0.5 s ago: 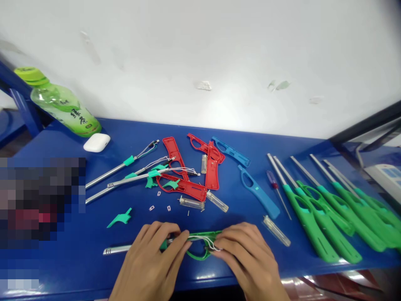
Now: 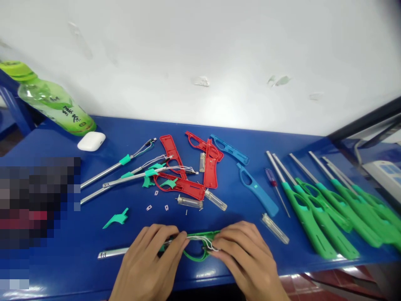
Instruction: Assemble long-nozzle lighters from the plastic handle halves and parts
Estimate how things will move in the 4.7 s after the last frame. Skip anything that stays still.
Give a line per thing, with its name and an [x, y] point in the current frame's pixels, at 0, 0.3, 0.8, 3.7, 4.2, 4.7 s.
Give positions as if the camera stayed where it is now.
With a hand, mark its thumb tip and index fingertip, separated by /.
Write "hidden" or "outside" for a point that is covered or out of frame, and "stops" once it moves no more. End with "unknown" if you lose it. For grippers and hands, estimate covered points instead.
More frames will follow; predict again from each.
green handle half: [206, 243] [205, 243] [205, 242] hidden [209, 236] [209, 236]
metal nozzle tube with wires: [118, 252] [115, 252] [116, 252] hidden hidden [169, 243]
left hand: [173, 249]/[186, 240] [168, 251]/[181, 238] [161, 248]/[178, 239] [110, 180]/[122, 174] unknown

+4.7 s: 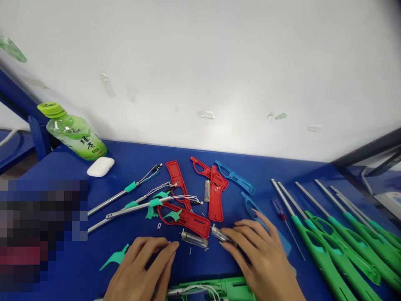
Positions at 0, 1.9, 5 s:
clear fuel tank: [222, 237] [238, 238] hidden
teal plastic trigger: [152, 212] [151, 252] [152, 230]
right hand: [229, 238]/[221, 232] [244, 245]/[236, 235] unknown

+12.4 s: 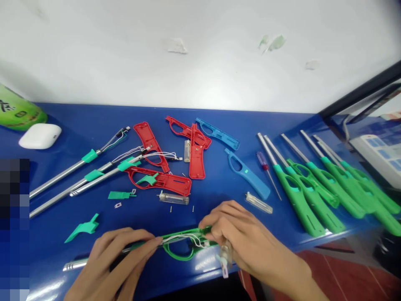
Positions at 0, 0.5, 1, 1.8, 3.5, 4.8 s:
metal nozzle tube with wires: hidden hidden [85, 258] [85, 258] [105, 250] [103, 252]
clear fuel tank: [226, 253] [211, 287] [225, 286] [226, 205] [206, 192] [206, 192]
teal plastic trigger: [119, 195] [119, 195] [119, 195] [119, 195] [187, 247] [188, 250]
small white clip: [225, 270] hidden hidden [211, 205] hidden hidden
right hand: [212, 230]/[220, 248] [206, 246]/[209, 260] [214, 241]/[213, 258] [225, 205]/[222, 203] [208, 244]/[201, 244] [208, 244]/[206, 261]

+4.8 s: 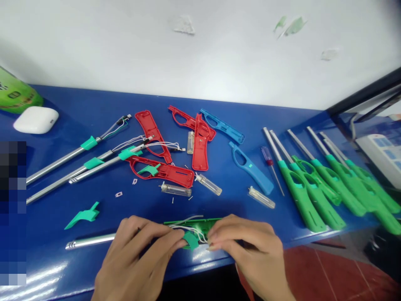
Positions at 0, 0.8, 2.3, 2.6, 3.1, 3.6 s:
green handle half: [199, 229] [200, 229] [191, 229] stops
metal nozzle tube with wires: [103, 239] [97, 244] [79, 247] [80, 249] [81, 250] [81, 244]
teal plastic trigger: [190, 240] [192, 234] [192, 233] [191, 231] [193, 231] [190, 234]
left hand: [169, 238]/[183, 241] [161, 235]/[178, 234] [133, 241]/[160, 232] [136, 245]/[163, 233] [138, 242]/[163, 233] [134, 240]/[161, 231]
right hand: [210, 235]/[208, 252] [220, 235]/[207, 244] [198, 234]/[189, 227] [201, 233]/[190, 227] [210, 220]/[193, 212] [213, 232]/[196, 228]

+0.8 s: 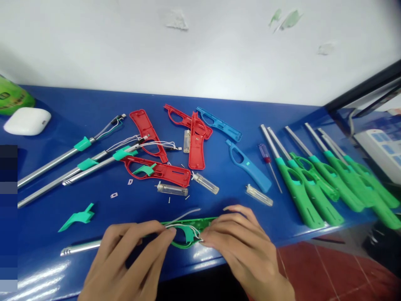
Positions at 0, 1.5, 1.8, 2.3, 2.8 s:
green handle half: [197, 228] [188, 228] [188, 228] [190, 227] [189, 230]
metal nozzle tube with wires: [91, 246] [73, 249] [74, 252] [76, 252] [75, 246]
left hand: [157, 235]/[174, 234] [129, 242]/[156, 232] [132, 245]/[160, 234] [134, 243]/[160, 233] [130, 241]/[157, 231]
right hand: [216, 234]/[203, 243] [194, 234]/[185, 226] [197, 232]/[186, 226] [207, 219]/[189, 211] [209, 231]/[192, 228]

